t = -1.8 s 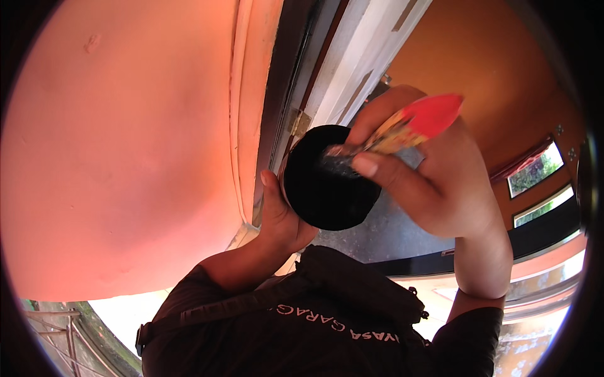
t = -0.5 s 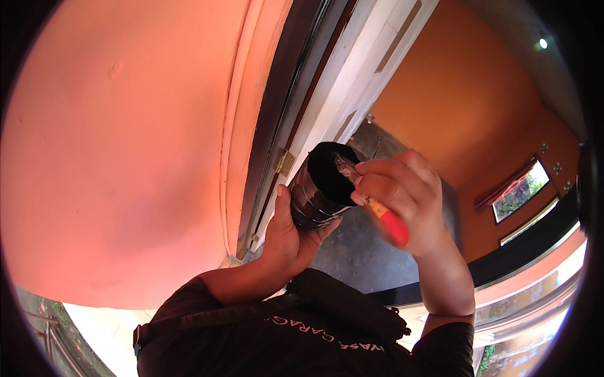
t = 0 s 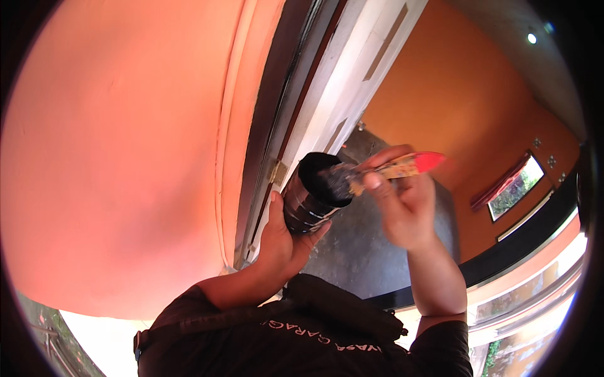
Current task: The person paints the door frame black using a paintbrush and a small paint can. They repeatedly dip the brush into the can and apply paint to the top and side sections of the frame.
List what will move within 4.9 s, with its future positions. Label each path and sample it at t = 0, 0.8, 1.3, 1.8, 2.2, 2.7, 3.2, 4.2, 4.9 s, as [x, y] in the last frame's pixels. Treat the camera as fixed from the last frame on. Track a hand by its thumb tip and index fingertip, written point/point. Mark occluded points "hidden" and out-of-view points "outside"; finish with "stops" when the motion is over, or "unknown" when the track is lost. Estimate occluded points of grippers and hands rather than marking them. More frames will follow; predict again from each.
small black paint can: [315, 193] [316, 191] [324, 165] [317, 156] [319, 158] [322, 156] [318, 155] [326, 158] [338, 160]
paintbrush with red-tipped handle: [376, 173] [551, 91] hidden hidden hidden hidden hidden hidden hidden
left hand: [273, 189]/[300, 181] [282, 187]/[308, 184] [287, 157]/[313, 159] [288, 147]/[306, 149] [283, 148]/[309, 151] [286, 146]/[314, 152] [285, 152]/[307, 153] [292, 146]/[318, 150] [305, 149]/[330, 154]
right hand: [370, 175]/[375, 162] [561, 112]/[565, 111] unknown

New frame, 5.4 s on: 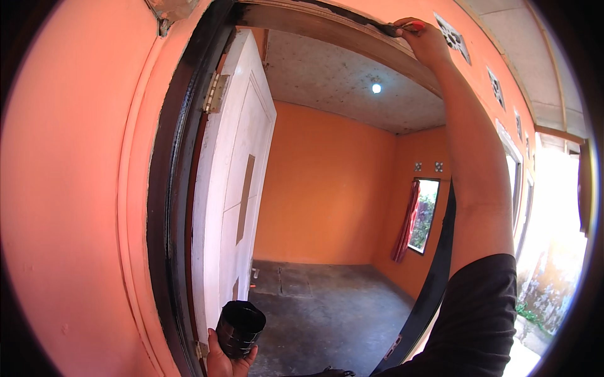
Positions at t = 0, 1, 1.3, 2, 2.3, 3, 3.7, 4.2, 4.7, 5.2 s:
small black paint can: [240, 328] [242, 331] [245, 332] [251, 334] [253, 335] [255, 336] [255, 337] [257, 338] stops
paintbrush with red-tipped handle: [399, 29] [392, 22] [402, 28] [413, 34] [421, 40] [396, 19] [418, 37] [403, 17] [421, 38] [434, 47]
left hand: [210, 331]/[231, 327] [212, 334]/[234, 330] [216, 335]/[237, 330] [222, 336]/[244, 332] [224, 338]/[245, 333] [224, 340]/[246, 336] [223, 341]/[246, 336] [232, 343]/[250, 338] [229, 342]/[249, 336] [231, 342]/[254, 338]
right hand: [398, 30]/[398, 26] [390, 23]/[390, 19] [399, 28]/[400, 24] [411, 34]/[410, 31] [419, 40]/[418, 36] [392, 19]/[393, 16] [416, 36]/[414, 33] [402, 19]/[404, 16] [418, 38]/[417, 34] [433, 46]/[431, 43]

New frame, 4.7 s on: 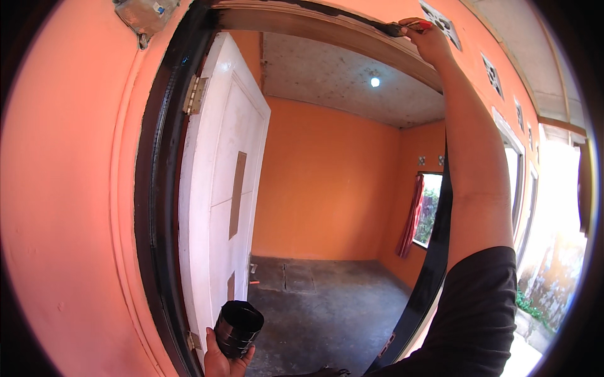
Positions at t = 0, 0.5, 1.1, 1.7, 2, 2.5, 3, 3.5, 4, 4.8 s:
small black paint can: [238, 328] [240, 329] [243, 330] [250, 331] [254, 334] [264, 348] [257, 374] outside outside hidden
paintbrush with red-tipped handle: [403, 29] [419, 38] [401, 27] [422, 42] [432, 49] [471, 90] [425, 323] outside outside outside
left hand: [210, 330]/[230, 326] [212, 330]/[234, 327] [214, 331]/[236, 329] [220, 334]/[242, 331] [223, 336]/[246, 333] [233, 353]/[257, 347] outside/[249, 372] outside unknown
right hand: [400, 29]/[399, 26] [417, 37]/[416, 33] [397, 26]/[400, 26] [420, 42]/[419, 39] [430, 47]/[428, 43] [473, 93]/[471, 86] [428, 327]/[428, 321] outside outside outside

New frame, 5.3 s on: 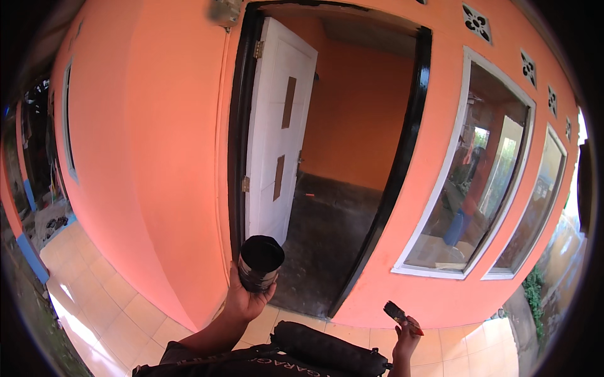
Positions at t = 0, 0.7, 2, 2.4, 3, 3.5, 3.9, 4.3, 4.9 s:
small black paint can: [260, 264] [272, 269] [241, 248] [235, 247] [233, 241] [239, 241] [242, 229] [248, 217] [250, 207]
paintbrush with red-tipped handle: [403, 320] [408, 278] [239, 212] [231, 217] [231, 218] [235, 212] [251, 192] [267, 185] [250, 191]
left hand: [229, 263]/[261, 260] [242, 265]/[272, 265] [208, 236]/[240, 231] [206, 235]/[236, 231] [204, 230]/[239, 228] [207, 232]/[238, 228] [212, 226]/[240, 223] [220, 217]/[243, 216] [228, 207]/[249, 207]
right hand: [406, 322]/[409, 317] [417, 285]/[417, 276] [234, 221]/[232, 211] [228, 224]/[227, 217] [231, 226]/[228, 216] [234, 219]/[232, 211] [253, 182]/[255, 179] [275, 171]/[274, 172] [253, 193]/[247, 187]

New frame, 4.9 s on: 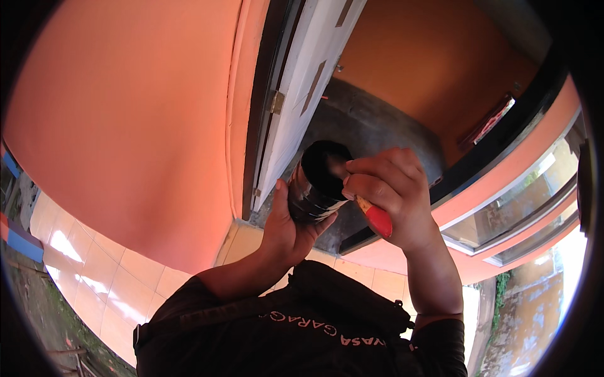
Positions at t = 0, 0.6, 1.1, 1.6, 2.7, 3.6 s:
small black paint can: [319, 182] [332, 174] [359, 164] [347, 138] [357, 97] [354, 95]
paintbrush with red-tipped handle: [357, 190] [383, 153] [451, 139] hidden hidden hidden
left hand: [277, 181]/[311, 175] [299, 167]/[324, 165] [334, 159]/[356, 160] [325, 136]/[345, 132] [337, 94]/[353, 92] [333, 93]/[351, 94]
right hand: [356, 189]/[356, 185] [378, 158]/[383, 149] [465, 136]/[462, 134] unknown

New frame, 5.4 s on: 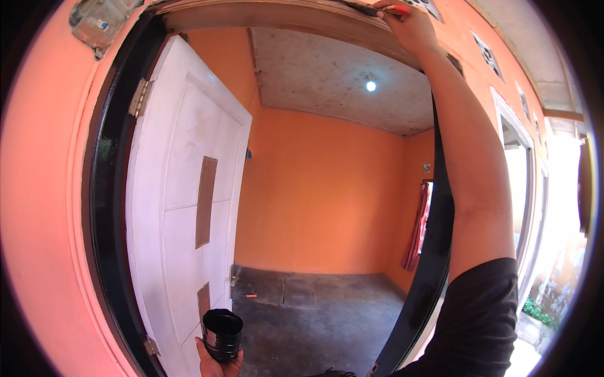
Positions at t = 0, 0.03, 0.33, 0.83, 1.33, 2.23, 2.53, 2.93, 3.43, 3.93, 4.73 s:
small black paint can: [222, 336] [222, 335] [225, 333] [224, 333] [226, 335] [240, 335] [242, 336] [243, 337] [248, 339] [255, 340] [261, 341]
paintbrush with red-tipped handle: [380, 10] [381, 9] [391, 13] [409, 8] [377, 5] [424, 30] [442, 31] [398, 10] [423, 22] [435, 31] [423, 21]
left hand: [195, 338]/[218, 332] [196, 337]/[218, 331] [198, 335]/[222, 330] [197, 335]/[222, 331] [199, 338]/[222, 333] [214, 338]/[236, 333] [215, 339]/[235, 333] [215, 341]/[237, 335] [222, 344]/[240, 336] [228, 345]/[246, 337] [236, 345]/[255, 338]
right hand: [385, 13]/[379, 9] [387, 13]/[380, 9] [389, 15]/[388, 9] [404, 7]/[404, 2] [379, 7]/[375, 3] [424, 32]/[421, 25] [438, 32]/[435, 26] [400, 13]/[399, 10] [424, 23]/[423, 21] [436, 34]/[436, 33] [426, 21]/[425, 18]

